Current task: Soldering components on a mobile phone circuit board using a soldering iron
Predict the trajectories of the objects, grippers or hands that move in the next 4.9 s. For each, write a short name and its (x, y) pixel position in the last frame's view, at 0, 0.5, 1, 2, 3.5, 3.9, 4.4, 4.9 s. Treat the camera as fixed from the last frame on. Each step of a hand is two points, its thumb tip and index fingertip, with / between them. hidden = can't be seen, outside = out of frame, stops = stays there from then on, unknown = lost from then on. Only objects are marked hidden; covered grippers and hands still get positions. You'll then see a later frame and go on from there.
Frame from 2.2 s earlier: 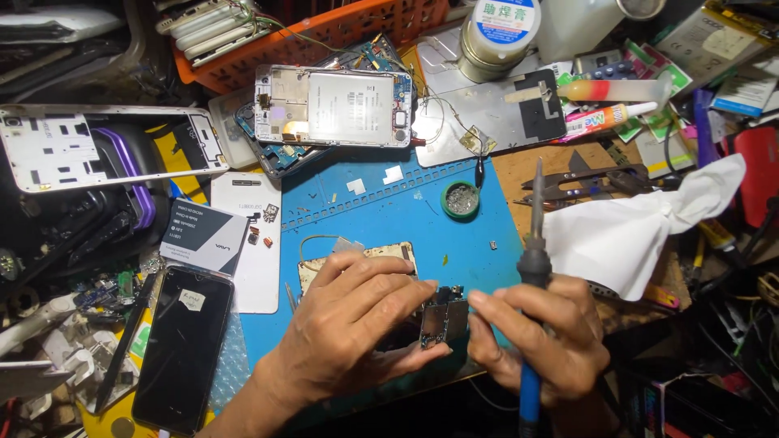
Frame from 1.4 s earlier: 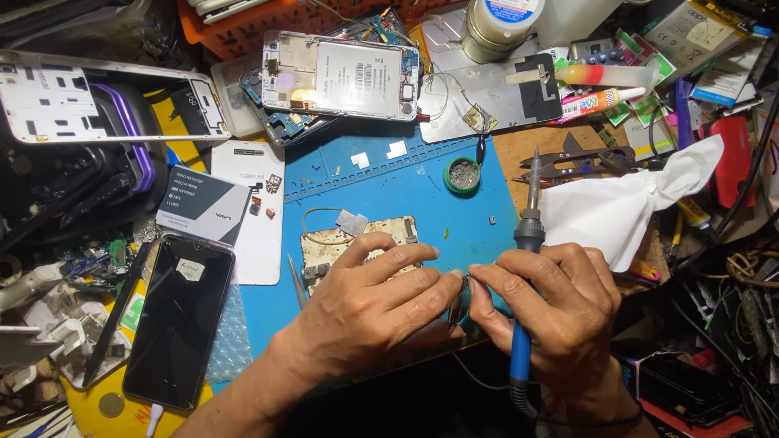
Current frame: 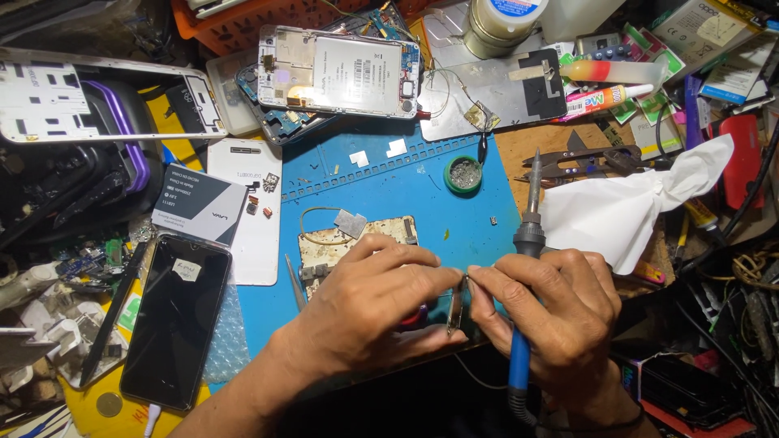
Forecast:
small blue phone circuit board: (454, 307) (405, 241) (408, 233) (409, 236) (409, 211) (426, 233) (431, 253) (431, 250)
blue-handled soldering iron: (528, 246) (604, 261) (534, 285) (516, 259) (558, 302) (581, 272) (553, 270) (538, 272)
left hand: (466, 327)/(454, 279) (398, 252)/(397, 208) (413, 236)/(410, 209) (422, 275)/(412, 199) (403, 247)/(404, 181) (423, 271)/(426, 193) (447, 298)/(427, 220) (442, 293)/(422, 222)
right hand: (475, 275)/(477, 268) (644, 281)/(686, 268) (557, 289)/(608, 297) (543, 252)/(578, 270) (582, 295)/(622, 293) (622, 250)/(639, 259) (587, 251)/(615, 262) (567, 257)/(603, 266)

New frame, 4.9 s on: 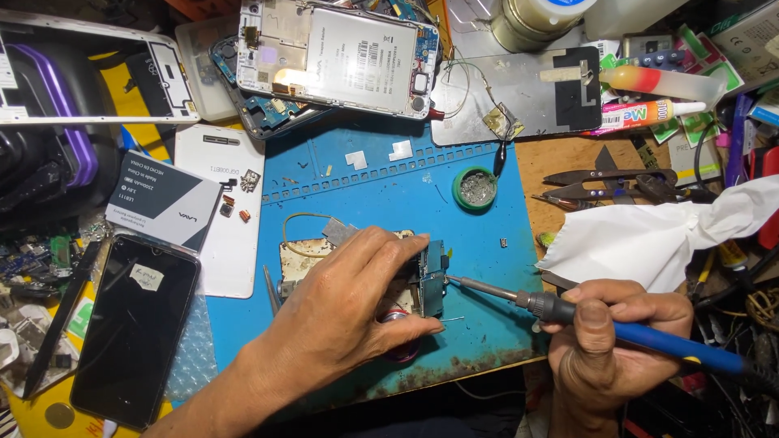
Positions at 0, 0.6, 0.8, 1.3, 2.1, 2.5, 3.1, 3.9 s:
small blue phone circuit board: (433, 279) (433, 280) (431, 279) (435, 281) (437, 281) (401, 251) (417, 270) (432, 275)
blue-handled soldering iron: (551, 308) (548, 306) (547, 306) (538, 329) (578, 322) (597, 309) (570, 328) (514, 332)
left hand: (442, 330)/(425, 244) (443, 331)/(426, 243) (441, 329)/(426, 243) (450, 333)/(432, 245) (457, 334)/(417, 246) (400, 295)/(384, 191) (404, 278)/(400, 230) (442, 319)/(430, 249)
right hand: (588, 298)/(626, 310) (585, 291)/(622, 308) (585, 291)/(620, 307) (566, 321)/(610, 344) (612, 355)/(636, 340) (647, 330)/(643, 332) (607, 358)/(621, 346) (531, 358)/(563, 362)

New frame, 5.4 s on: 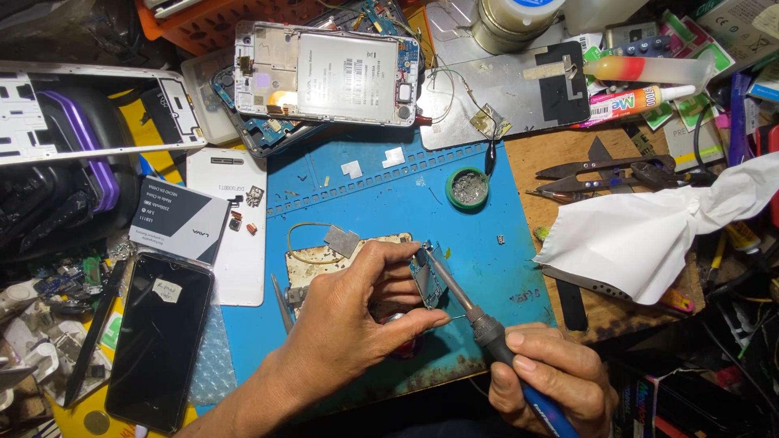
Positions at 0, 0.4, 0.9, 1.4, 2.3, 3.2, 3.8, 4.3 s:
right hand: (496, 366)/(525, 362) (504, 364)/(533, 362) (498, 369)/(526, 366) (500, 370)/(528, 366) (502, 370)/(526, 365) (495, 376)/(520, 371) (495, 375)/(522, 370) (491, 379)/(514, 375)

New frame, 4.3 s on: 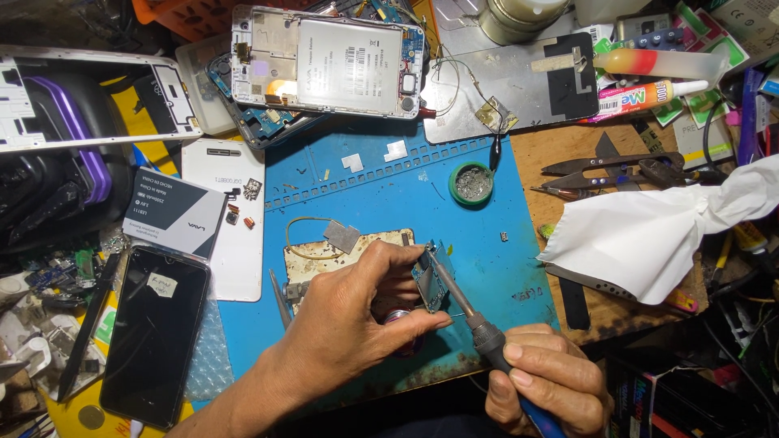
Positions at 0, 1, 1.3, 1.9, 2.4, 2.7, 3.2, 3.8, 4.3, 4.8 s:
small blue phone circuit board: (430, 279) (429, 279) (428, 280) (428, 280) (434, 273) (433, 268) (418, 281) (419, 264) (427, 255) (428, 255)
blue-handled soldering iron: (489, 342) (492, 340) (489, 340) (494, 339) (554, 328) (568, 311) (564, 324) (538, 301) (539, 306) (537, 314)
left hand: (441, 328)/(422, 260) (441, 328)/(422, 259) (441, 327)/(422, 259) (440, 327)/(421, 260) (429, 314)/(419, 247) (422, 290)/(430, 233) (419, 267)/(425, 242) (417, 280)/(410, 228) (416, 291)/(418, 208) (413, 286)/(424, 217)
right hand: (495, 380)/(518, 376) (501, 376)/(529, 376) (498, 378)/(521, 372) (507, 378)/(534, 377) (592, 363)/(609, 353) (603, 348)/(632, 336) (605, 348)/(667, 350) (576, 309)/(627, 311) (577, 313)/(624, 321) (572, 320)/(621, 334)

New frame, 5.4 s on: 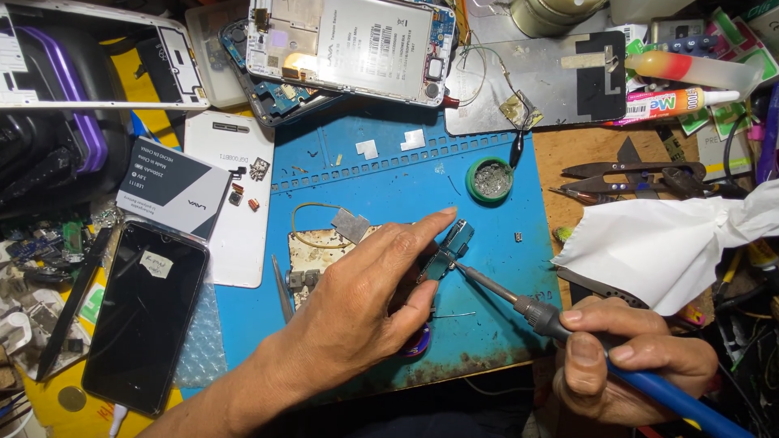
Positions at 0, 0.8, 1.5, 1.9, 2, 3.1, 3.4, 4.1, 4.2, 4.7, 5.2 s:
small blue phone circuit board: (448, 251) (452, 258) (455, 248) (454, 248) (453, 248) (453, 248) (454, 250) (454, 252) (454, 253) (450, 248) (396, 262)
blue-handled soldering iron: (544, 319) (539, 325) (554, 314) (549, 315) (548, 318) (544, 323) (541, 325) (532, 329) (531, 330) (631, 347) (613, 309)
left hand: (428, 278)/(450, 214) (440, 286)/(464, 232) (434, 272)/(453, 226) (434, 274)/(454, 226) (435, 273)/(453, 227) (434, 272)/(452, 227) (437, 275)/(456, 228) (438, 278)/(460, 230) (438, 278)/(459, 231) (430, 274)/(442, 203) (416, 279)/(441, 203)
right hand: (580, 333)/(631, 348) (569, 342)/(617, 366) (602, 321)/(644, 338) (590, 322)/(638, 335) (586, 326)/(636, 342) (583, 341)/(635, 363) (577, 343)/(630, 366) (562, 352)/(609, 378) (562, 356)/(610, 380) (718, 372)/(681, 385) (690, 332)/(696, 338)

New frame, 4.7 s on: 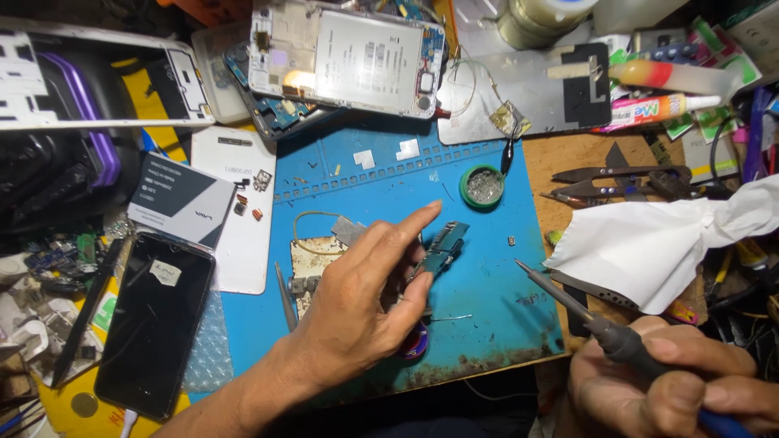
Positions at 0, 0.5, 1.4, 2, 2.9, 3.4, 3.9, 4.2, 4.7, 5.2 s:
small blue phone circuit board: (443, 251) (392, 264) (423, 265) (423, 270) (424, 273) (421, 270) stops
blue-handled soldering iron: (621, 343) (603, 307) (599, 300) (597, 300) (594, 304) (539, 311) (532, 306) (524, 312) (551, 315) (557, 361)
left hand: (426, 275)/(435, 207) (411, 279)/(433, 208) (442, 302)/(425, 233) (446, 306)/(417, 248) (447, 309)/(420, 249) (440, 307)/(426, 241) stops
right hand: (703, 364)/(670, 379) (676, 327)/(683, 334) (661, 315)/(671, 321) (665, 315)/(664, 323) (656, 322)/(662, 326) (565, 334)/(609, 327) (555, 331)/(593, 324) (543, 340)/(586, 335) (576, 331)/(617, 334) (593, 383)/(624, 389)

